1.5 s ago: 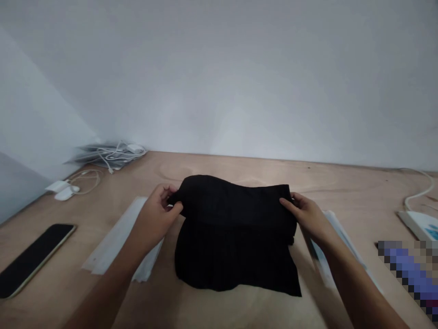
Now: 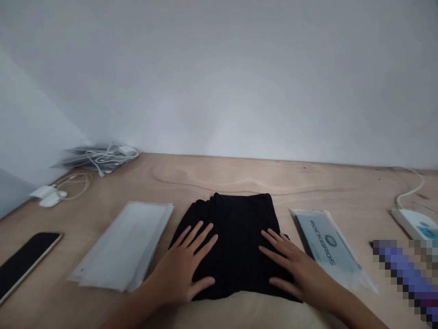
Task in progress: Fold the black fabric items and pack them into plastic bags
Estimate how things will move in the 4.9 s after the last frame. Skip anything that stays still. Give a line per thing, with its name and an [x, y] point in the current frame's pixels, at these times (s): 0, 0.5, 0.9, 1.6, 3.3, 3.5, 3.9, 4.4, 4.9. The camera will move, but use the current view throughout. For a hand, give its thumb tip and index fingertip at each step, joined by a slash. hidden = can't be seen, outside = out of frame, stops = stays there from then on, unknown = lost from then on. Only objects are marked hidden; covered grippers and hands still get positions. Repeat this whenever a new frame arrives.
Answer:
frosted ROCKBROS zip bag: [331, 249] [333, 251] outside outside [123, 252] [128, 247] [119, 242] stops
black fabric balaclava: [234, 247] [192, 255] [192, 255] [192, 255] [192, 255] [192, 255] [192, 255] hidden hidden
black fabric balaclava: hidden hidden hidden hidden [249, 262] [249, 260] [241, 263] [242, 253] [231, 245]
left hand: [210, 279]/[221, 237] [208, 266]/[220, 242] unknown
right hand: [271, 275]/[257, 248] [336, 229]/[348, 245] [278, 301]/[271, 290] [252, 273]/[257, 282] [257, 251]/[250, 247] [257, 248]/[250, 242] [246, 249]/[242, 247] [266, 233]/[268, 237] [271, 205]/[274, 198]

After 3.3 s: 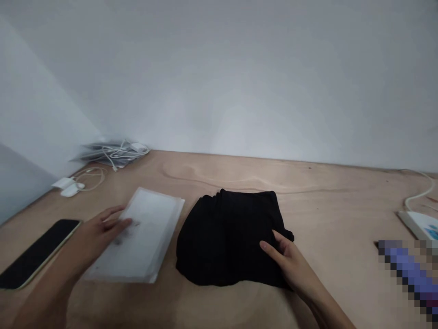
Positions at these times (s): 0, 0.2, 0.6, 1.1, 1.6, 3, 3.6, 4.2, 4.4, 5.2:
frosted ROCKBROS zip bag: [139, 236] [142, 233] [144, 221] stops
black fabric balaclava: [255, 249] [255, 248] [247, 249] [248, 243] [236, 236] [240, 238] [234, 200] [233, 172] stops
pile of black fabric items: [229, 228] [229, 228] [229, 228] [229, 228] hidden [237, 238] [234, 203] [233, 175] stops
left hand: [134, 208]/[122, 208] [135, 206]/[126, 214] [244, 260]/[235, 229] [223, 248]/[236, 231] [195, 200]/[198, 189] [231, 233]/[235, 206] [215, 226]/[231, 210] [219, 190]/[228, 180] [218, 198]/[227, 182] [207, 187]/[207, 178]
right hand: [262, 241]/[254, 239] [261, 239]/[254, 235] [251, 238]/[247, 238] [270, 226]/[272, 231] [275, 201]/[279, 195] [260, 220]/[257, 200] [263, 230]/[254, 212] [255, 194]/[250, 182] [258, 203]/[253, 188] [269, 201]/[268, 191]

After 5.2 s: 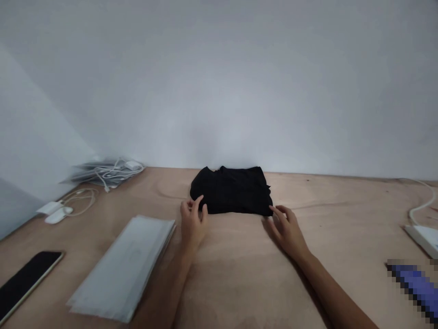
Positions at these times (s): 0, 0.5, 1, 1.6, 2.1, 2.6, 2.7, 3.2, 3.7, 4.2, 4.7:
black fabric balaclava: [231, 190] [231, 190] [239, 263] [243, 289] [243, 291] [242, 299] [245, 289] [240, 268] [235, 269] [236, 267] [243, 268]
left hand: [204, 207]/[204, 197] [204, 203]/[208, 201] [200, 308]/[212, 300] [228, 288]/[229, 249] [212, 324]/[228, 294] unknown
right hand: [270, 221]/[268, 209] [274, 210]/[268, 205] [308, 291]/[293, 281] [268, 269]/[262, 241] [282, 294]/[273, 284] outside [315, 300]/[303, 294] [272, 258]/[266, 240] [245, 271]/[234, 249] [268, 267]/[264, 242] [221, 271]/[220, 246]

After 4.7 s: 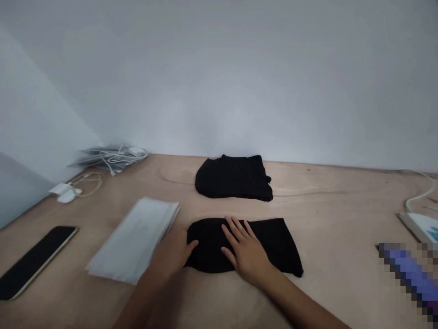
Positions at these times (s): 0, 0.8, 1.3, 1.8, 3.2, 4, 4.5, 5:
frosted ROCKBROS zip bag: [136, 239] [136, 239] [136, 239] [136, 239] [136, 239] [145, 230] [211, 259] [211, 259]
black fabric balaclava: [241, 245] [251, 243] [249, 247] [244, 251] [245, 249] [258, 247] [261, 249] [249, 253]
left hand: [195, 239]/[193, 236] [240, 250]/[236, 215] [227, 243]/[232, 238] [222, 287]/[235, 271] [235, 254]/[242, 233] [174, 233]/[175, 233] [225, 254]/[238, 249] [225, 249]/[231, 248]
right hand: [221, 247]/[219, 226] [259, 232]/[253, 214] [256, 260]/[247, 246] [260, 299]/[243, 274] [254, 255]/[247, 237] [253, 270]/[244, 242] [258, 274]/[245, 241] [252, 282]/[230, 253]

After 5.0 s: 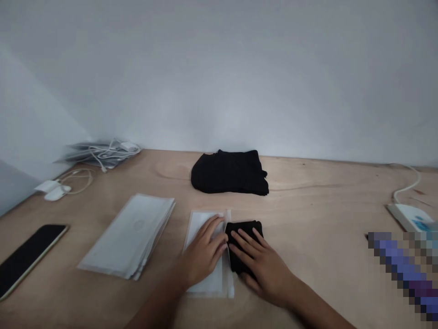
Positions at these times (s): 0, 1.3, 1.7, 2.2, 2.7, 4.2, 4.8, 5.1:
frosted ROCKBROS zip bag: [207, 254] [211, 259] [209, 258] [211, 259] [215, 259] [295, 243] [327, 240] [328, 239]
black fabric balaclava: [245, 247] [238, 254] [231, 250] hidden hidden hidden hidden hidden
left hand: [222, 243]/[228, 242] [234, 259]/[238, 230] [229, 256]/[232, 226] [227, 280]/[234, 246] [222, 296]/[233, 260] [211, 227]/[210, 212] [211, 226]/[210, 212] [208, 222]/[210, 211]
right hand: [248, 274]/[227, 247] [249, 277]/[232, 254] [239, 266]/[228, 244] [235, 261]/[224, 248] [241, 274]/[243, 280] [263, 235]/[263, 220] [295, 223]/[295, 211] [294, 220]/[293, 208]

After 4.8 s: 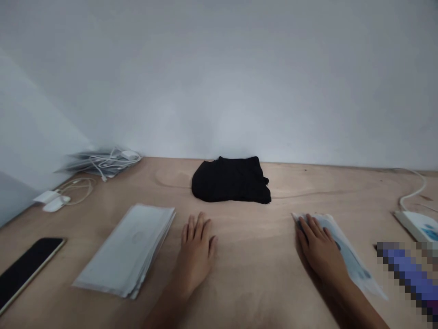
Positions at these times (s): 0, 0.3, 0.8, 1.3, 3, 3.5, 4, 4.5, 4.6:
black fabric balaclava: [231, 180] [231, 180] [232, 179] [231, 178] [243, 278] [241, 254] [238, 252] stops
left hand: [212, 237]/[212, 221] [210, 232]/[211, 221] [204, 198]/[207, 194] [202, 199]/[207, 196] [188, 306]/[200, 302] [210, 235]/[215, 223] [227, 259]/[232, 233] [216, 251]/[218, 228] [208, 246]/[209, 225]
right hand: [301, 233]/[299, 219] [299, 229]/[297, 216] [267, 202]/[262, 195] [273, 203]/[266, 198] [307, 287]/[296, 281] [275, 228]/[273, 217] [262, 250]/[253, 231] [260, 250]/[259, 227] [260, 250]/[259, 227]

